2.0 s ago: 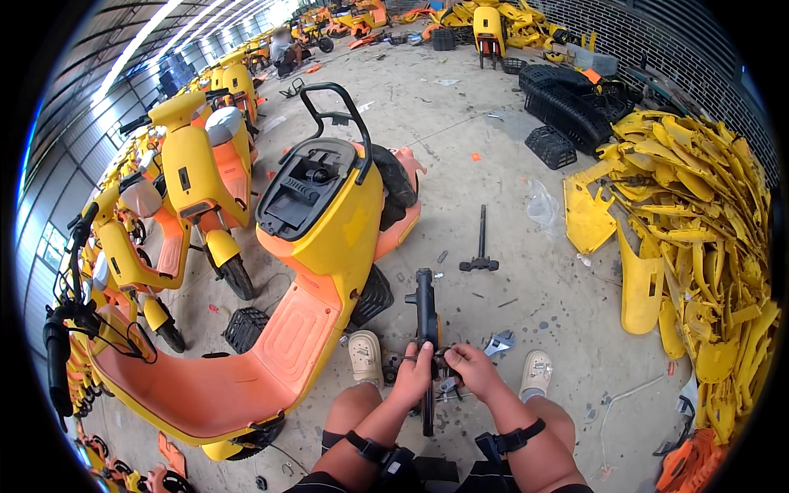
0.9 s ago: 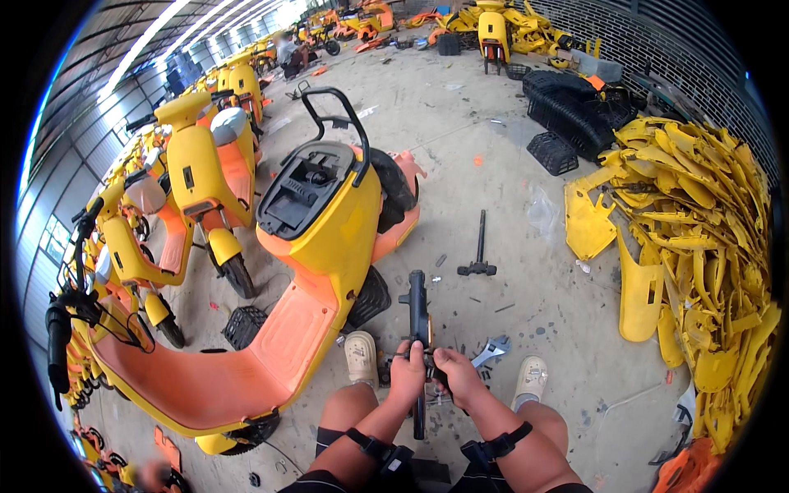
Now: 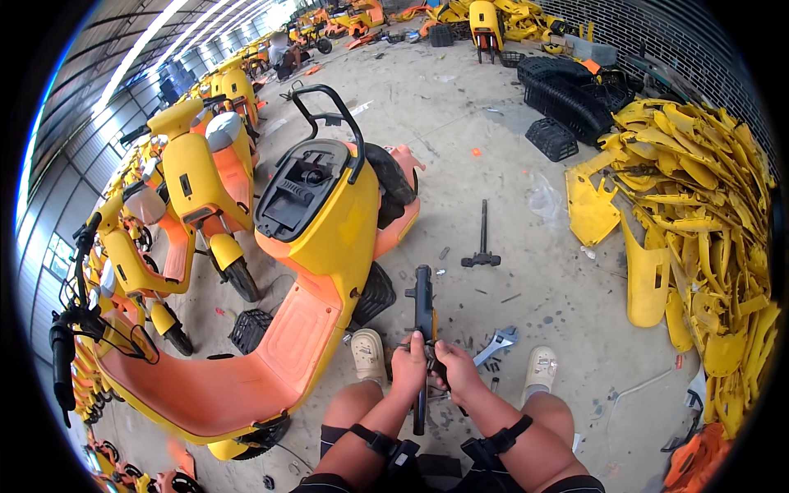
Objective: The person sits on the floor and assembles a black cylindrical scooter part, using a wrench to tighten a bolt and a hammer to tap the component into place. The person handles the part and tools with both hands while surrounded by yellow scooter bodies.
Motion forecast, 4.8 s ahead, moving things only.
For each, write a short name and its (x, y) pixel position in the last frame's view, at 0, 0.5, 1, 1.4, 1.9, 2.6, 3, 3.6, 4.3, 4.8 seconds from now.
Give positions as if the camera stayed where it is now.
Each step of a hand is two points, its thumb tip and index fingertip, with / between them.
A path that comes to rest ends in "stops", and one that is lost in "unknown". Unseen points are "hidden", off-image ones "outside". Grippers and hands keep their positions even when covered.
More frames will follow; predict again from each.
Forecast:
black-handled adjustable wrench: (443, 372) (442, 376) (443, 379) (442, 383) (444, 381) (454, 374) (457, 384) (452, 388) stops
left hand: (416, 333)/(423, 339) (417, 334)/(422, 339) (420, 333)/(420, 344) (420, 336)/(414, 326) (420, 335)/(418, 325) (425, 333)/(429, 334) (433, 335)/(426, 329) (438, 336)/(427, 330) (431, 337)/(415, 325) (430, 336)/(419, 323)

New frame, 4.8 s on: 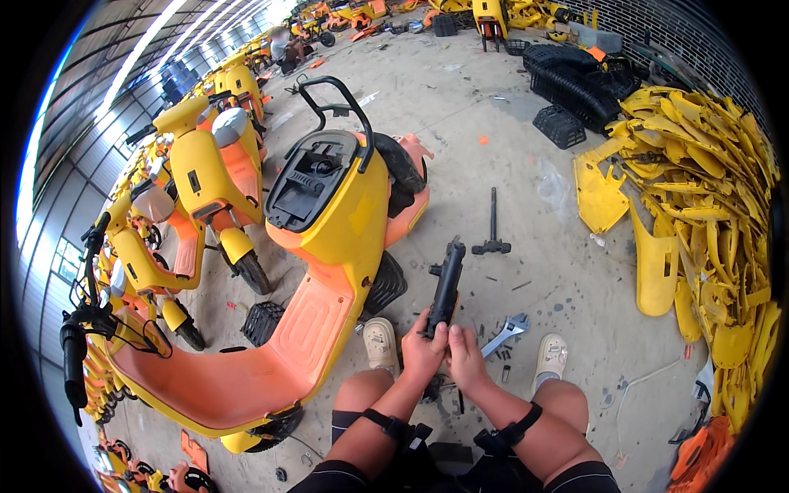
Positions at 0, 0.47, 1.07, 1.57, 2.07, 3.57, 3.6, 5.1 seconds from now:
black scooter fork shock absorber with chrome tube: (440, 318) (444, 324) (441, 322) (439, 329) (433, 339) (423, 337) stops
black-handled adjustable wrench: (459, 376) (463, 367) (460, 368) (466, 373) (479, 371) (462, 366) stops
left hand: (442, 323)/(431, 311) (447, 319)/(439, 319) (438, 316)/(441, 321) (437, 319)/(439, 324) (428, 318)/(438, 332) stops
right hand: (456, 327)/(450, 341) (463, 322)/(457, 334) (453, 325)/(449, 334) (451, 329)/(451, 334) (468, 323)/(470, 331) (459, 329)/(451, 336) (459, 329)/(451, 336) (454, 342)/(448, 323)

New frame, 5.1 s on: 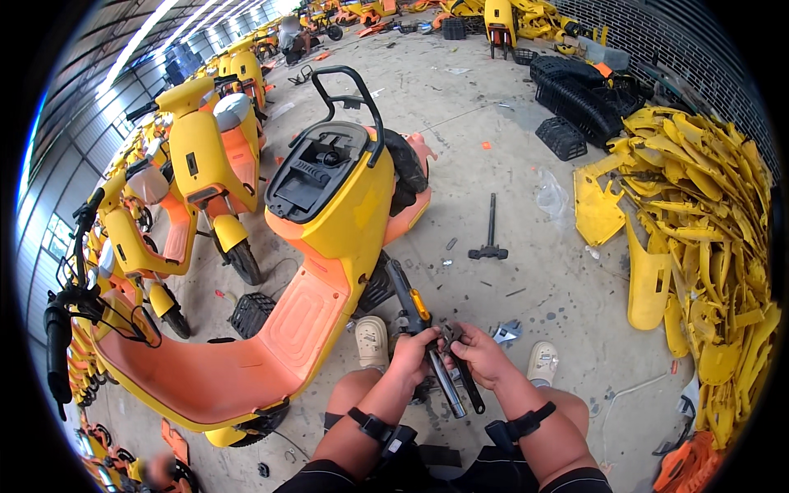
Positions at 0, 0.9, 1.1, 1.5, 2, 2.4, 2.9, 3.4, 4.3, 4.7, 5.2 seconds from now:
right hand: (454, 344)/(448, 325) (448, 346)/(441, 353) (448, 349)/(441, 354) (447, 349)/(436, 349) (447, 347)/(437, 349) (448, 349)/(439, 353) (449, 344)/(436, 348) (449, 343)/(439, 350) (450, 333)/(438, 338) (448, 337)/(437, 342) (445, 344)/(437, 351)

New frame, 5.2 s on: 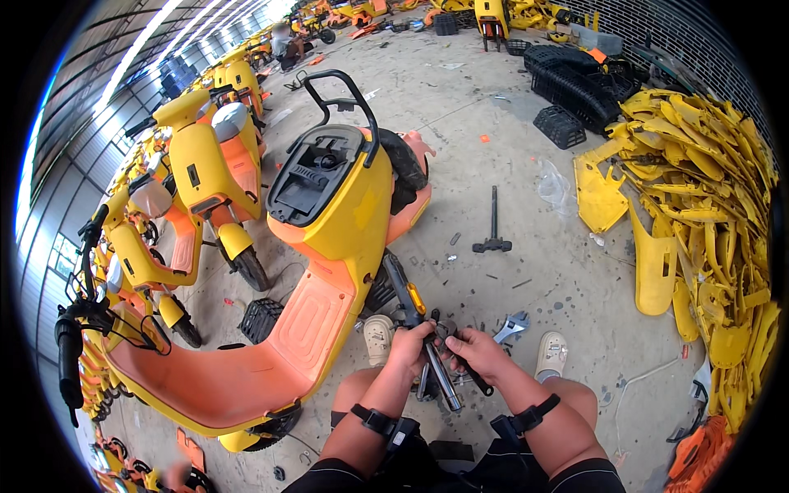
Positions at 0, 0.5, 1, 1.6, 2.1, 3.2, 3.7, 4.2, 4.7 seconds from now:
black scooter fork shock absorber with chrome tube: (419, 329) (417, 329) (417, 326) (417, 325) (417, 335) (451, 334) stops
black-handled adjustable wrench: (464, 360) (463, 360) (463, 356) (468, 351) (495, 340) (487, 346) (482, 339) (480, 334) (482, 331)
left hand: (430, 322)/(435, 325) (429, 323)/(432, 325) (428, 319)/(431, 321) (425, 314)/(425, 316) (424, 320)/(425, 321) (440, 317)/(456, 327) stops
right hand: (450, 338)/(442, 345) (451, 339)/(442, 345) (453, 337)/(444, 343) (455, 331)/(450, 337) (487, 309)/(484, 320) (474, 321)/(471, 333) (465, 324)/(463, 331) (461, 320)/(463, 322) (463, 318)/(464, 320)

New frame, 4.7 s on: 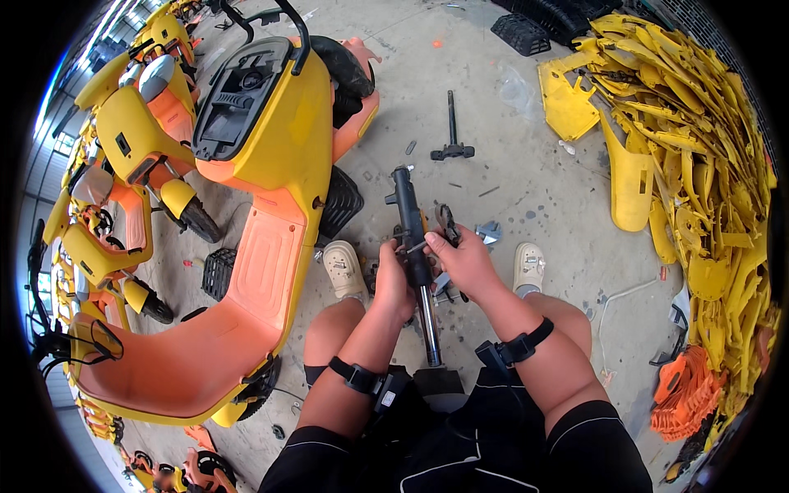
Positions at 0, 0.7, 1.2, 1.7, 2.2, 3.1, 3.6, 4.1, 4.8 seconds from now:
black-handled adjustable wrench: (455, 249) (457, 254) (459, 259) (459, 259) (459, 261) (456, 264) (461, 262) (457, 254) (477, 260)
left hand: (392, 241)/(427, 250) (401, 241)/(429, 252) (410, 242)/(429, 251) (420, 241)/(432, 250) (422, 244)/(433, 255) (423, 243)/(437, 255) (420, 243)/(434, 254) (413, 239)/(430, 250) (400, 250)/(425, 250)
right hand: (431, 235)/(432, 237) (432, 242)/(434, 240) (435, 246)/(434, 247) (436, 246)/(436, 248) (436, 246)/(434, 249) (436, 245)/(434, 248) (439, 241)/(438, 247) (436, 234)/(436, 241) (471, 224)/(458, 229)

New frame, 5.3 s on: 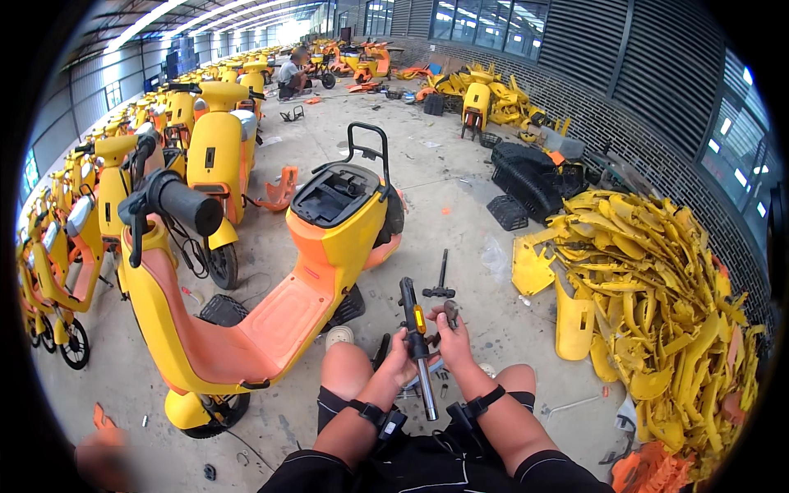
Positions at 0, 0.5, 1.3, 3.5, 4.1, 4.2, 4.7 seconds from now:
black scooter fork shock absorber with chrome tube: (417, 344) (403, 335) (395, 336) (409, 345) (394, 340) (400, 341) (391, 349)
black-handled adjustable wrench: (446, 325) (429, 329) (421, 330) (434, 350) (425, 351) (429, 349) (421, 355)
left hand: (404, 327)/(429, 332) (385, 318)/(413, 321) (359, 322)/(377, 324) (393, 327)/(403, 332) (382, 328)/(399, 331) (387, 324)/(402, 330) (379, 330)/(394, 337)
right hand: (442, 312)/(435, 310) (427, 330)/(436, 315) (684, 234)/(706, 184) (711, 218)/(736, 166) (694, 201)/(725, 145) (696, 200)/(726, 143) (681, 228)/(716, 170)

